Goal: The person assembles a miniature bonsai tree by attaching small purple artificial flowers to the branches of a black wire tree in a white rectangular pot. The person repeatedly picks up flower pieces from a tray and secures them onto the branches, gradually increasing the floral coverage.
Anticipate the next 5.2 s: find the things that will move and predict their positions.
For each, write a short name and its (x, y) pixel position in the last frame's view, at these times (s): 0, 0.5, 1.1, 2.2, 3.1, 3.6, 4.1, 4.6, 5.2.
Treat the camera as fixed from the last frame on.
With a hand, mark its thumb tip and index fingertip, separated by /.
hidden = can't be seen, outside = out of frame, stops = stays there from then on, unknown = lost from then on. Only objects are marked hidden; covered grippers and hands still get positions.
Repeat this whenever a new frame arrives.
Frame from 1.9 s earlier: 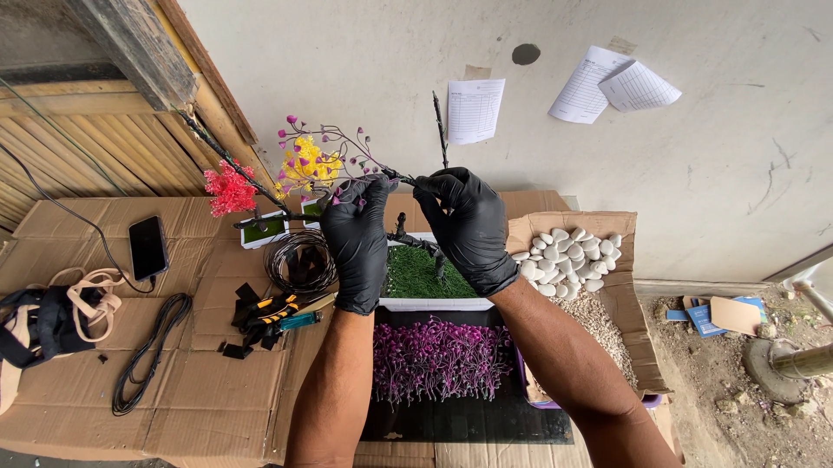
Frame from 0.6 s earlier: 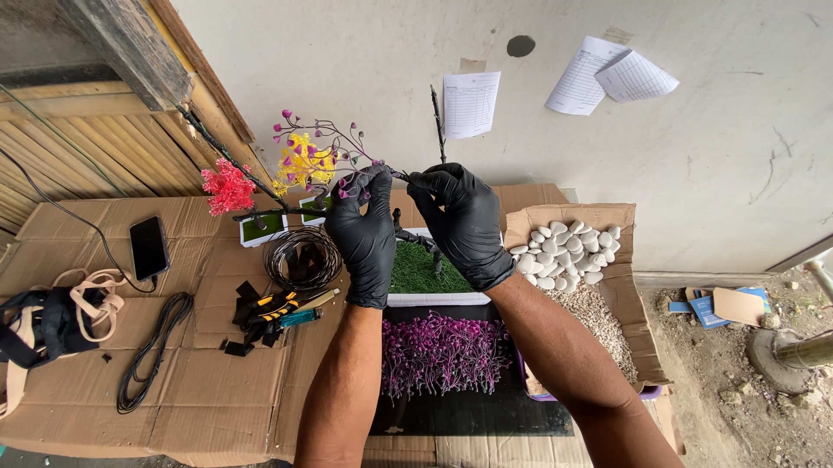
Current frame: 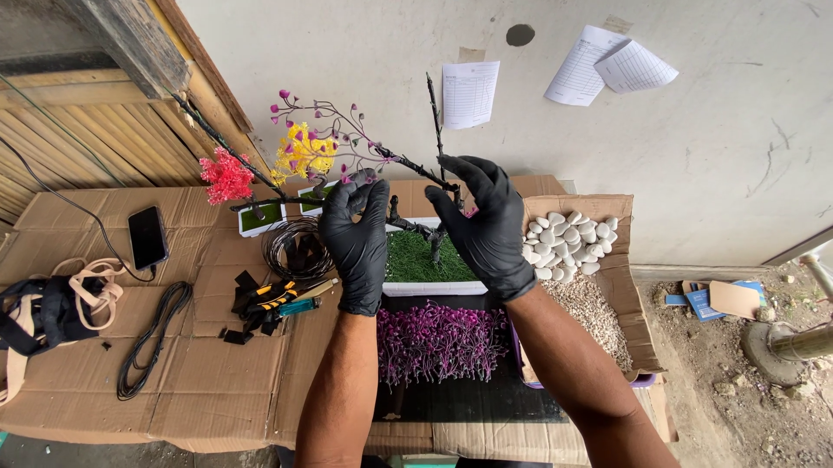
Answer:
purple artificial flower sprig: hidden hidden hidden hidden (369, 356) (362, 330) (392, 352) (438, 294) (447, 311)
left hand: (397, 182)/(365, 173) (382, 324)/(381, 319) (404, 379)/(398, 375) (361, 360)/(361, 357) (358, 370)/(354, 365) (364, 353)/(357, 357) (388, 363)/(378, 364) (392, 347)/(403, 337) (408, 331)/(413, 329)
right hand: (438, 195)/(451, 172) (460, 350)/(456, 340) (447, 378)/(449, 370) (412, 400)/(409, 396) (396, 365)/(392, 361) (383, 402)/(382, 383) (384, 349)/(389, 350) (414, 307)/(421, 317) (435, 351)/(438, 303)

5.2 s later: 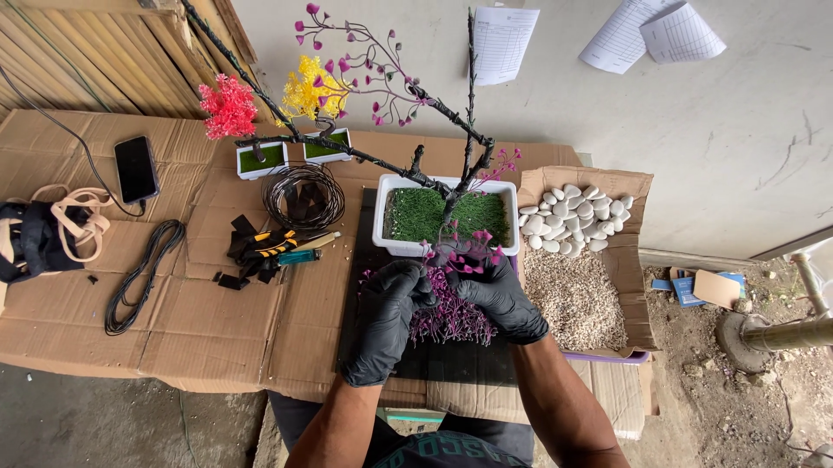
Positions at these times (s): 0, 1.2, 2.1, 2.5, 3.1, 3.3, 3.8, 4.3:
purple artificial flower sprig: (461, 251) outside (440, 13) (428, 17) (426, 26) (434, 36) (433, 67) (433, 67)
left hand: (416, 269)/(421, 269) (433, 142)/(421, 128) (454, 121)/(449, 120) (454, 124)/(446, 121) (453, 127)/(443, 116) (450, 126)/(443, 118) (447, 134)/(434, 115) (415, 260)/(416, 245)
right hand: (444, 289)/(451, 243) (478, 73)/(482, 89) (444, 89)/(445, 99) (444, 93)/(447, 103) (448, 103)/(450, 112) (445, 106)/(445, 113) (492, 85)/(485, 81) (525, 295)/(512, 290)

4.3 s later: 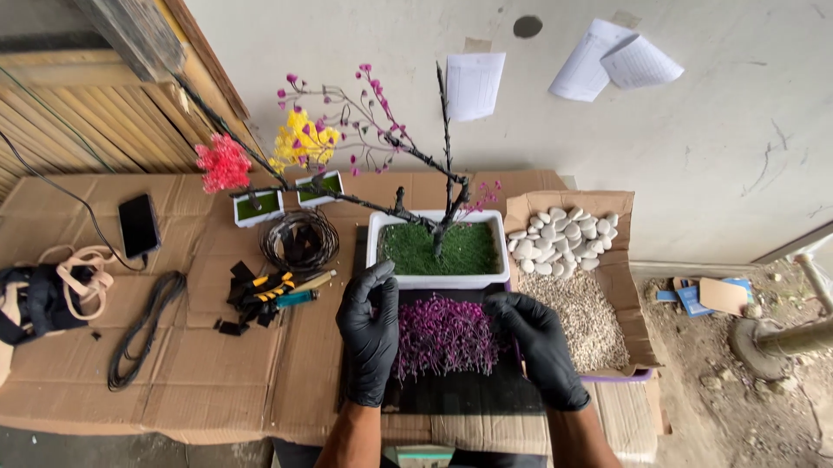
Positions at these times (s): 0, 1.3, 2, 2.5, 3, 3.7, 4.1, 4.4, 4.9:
purple artificial flower sprig: hidden (369, 341) (372, 326) (376, 324) (381, 325) (375, 333) (409, 331) (401, 341) (397, 372)
left hand: (391, 281)/(391, 267) (373, 367)/(373, 372) (369, 364)/(367, 362) (377, 361)/(375, 362) (373, 361)/(373, 362) (364, 373)/(368, 372) (400, 380)/(399, 372) (398, 376)/(403, 373) (375, 345)/(397, 332)
right hand: (498, 306)/(487, 303) (407, 384)/(407, 388) (430, 373)/(435, 376) (371, 358)/(393, 353) unknown

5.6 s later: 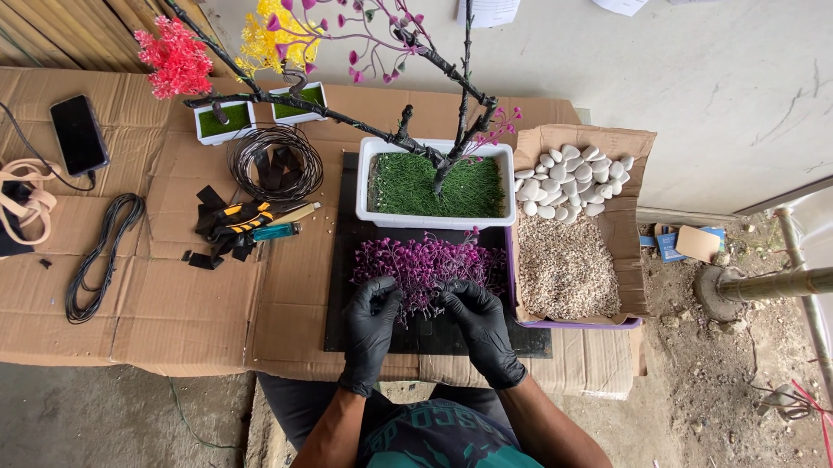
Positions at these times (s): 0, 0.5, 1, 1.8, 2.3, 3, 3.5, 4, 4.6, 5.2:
purple artificial flower sprig: (449, 268) (474, 253) (456, 260) (465, 247) (476, 222) outside outside outside outside outside
left hand: (403, 290)/(394, 278) (421, 288)/(418, 282) (436, 290)/(434, 290) (445, 292)/(441, 290) (444, 273)/(438, 261) (422, 67)/(397, 36) (421, 60)/(411, 30) (416, 59)/(413, 56) (412, 65)/(431, 64) (439, 68)/(439, 59)
right hand: (439, 294)/(440, 293) (447, 269)/(450, 279) (445, 281)/(447, 277) (446, 285)/(447, 279) (462, 270)/(463, 265) (488, 43)/(488, 50) (483, 32)/(479, 37) (469, 38)/(466, 41) (467, 41)/(467, 39) (459, 43)/(459, 42)

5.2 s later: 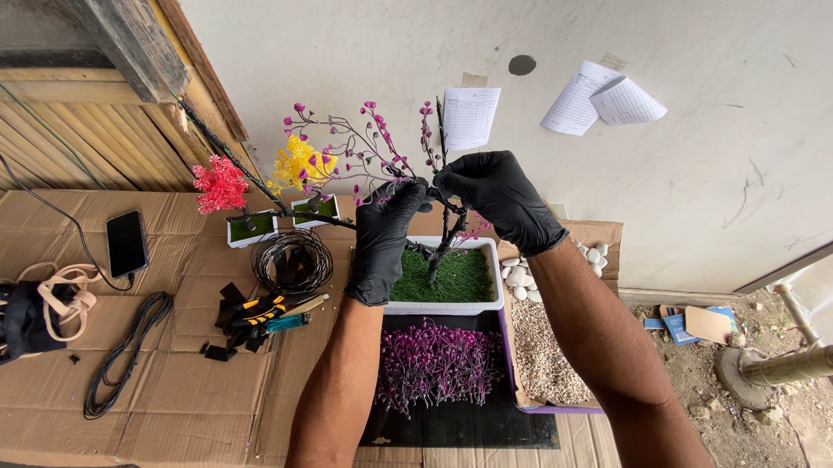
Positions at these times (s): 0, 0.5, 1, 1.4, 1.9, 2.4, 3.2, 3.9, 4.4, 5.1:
purple artificial flower sprig: (429, 135) (423, 130) (430, 131) (426, 135) (420, 137) (417, 138) (426, 173) stops
left hand: (423, 192)/(422, 185) (420, 188)/(419, 183) (420, 186)/(420, 182) (419, 187)/(418, 182) (417, 189)/(415, 183) (418, 188)/(416, 182) (422, 195)/(414, 182) (364, 373)/(357, 357) (399, 406)/(397, 391) (391, 403)/(390, 390)
right hand: (435, 177)/(434, 176) (433, 181)/(431, 180) (435, 185)/(433, 185) (433, 186)/(432, 188) (428, 189)/(431, 188) (429, 185)/(430, 186) (482, 258)/(486, 251) (428, 409)/(429, 393) (406, 444)/(405, 434) (445, 402)/(446, 409)

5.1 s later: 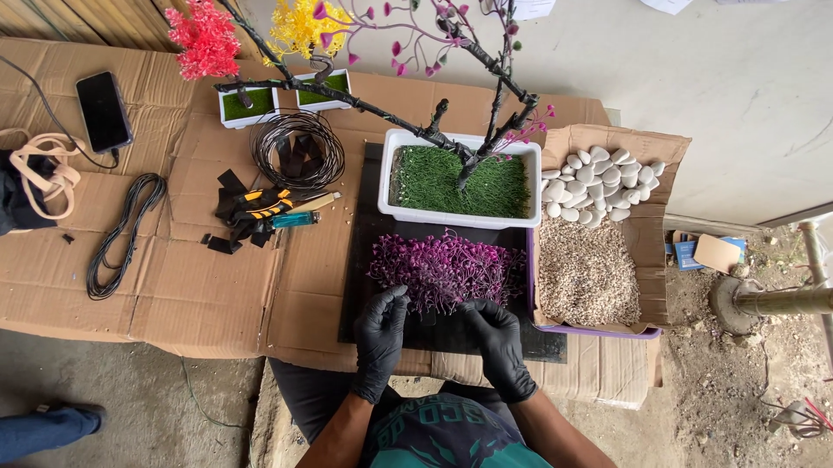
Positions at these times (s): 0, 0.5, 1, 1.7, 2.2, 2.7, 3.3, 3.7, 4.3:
purple artificial flower sprig: (440, 282) (453, 285) (444, 276) (429, 309) (445, 285) (452, 276) (441, 286) (440, 294) (436, 316)
left hand: (405, 303)/(405, 290) (430, 297)/(427, 290) (426, 278)/(421, 271) (405, 288)/(398, 270) (411, 280)/(402, 258) (455, 297)/(445, 282) (416, 290)/(413, 269) (429, 301)/(417, 272) (400, 290)/(393, 274)
right hand: (462, 307)/(462, 314) (492, 290)/(488, 300) (454, 315)/(458, 310) (452, 344)/(450, 336) (483, 291)/(479, 299) (480, 263)/(476, 271) (473, 298)/(473, 293) (463, 311)/(461, 309) (451, 321)/(449, 322)

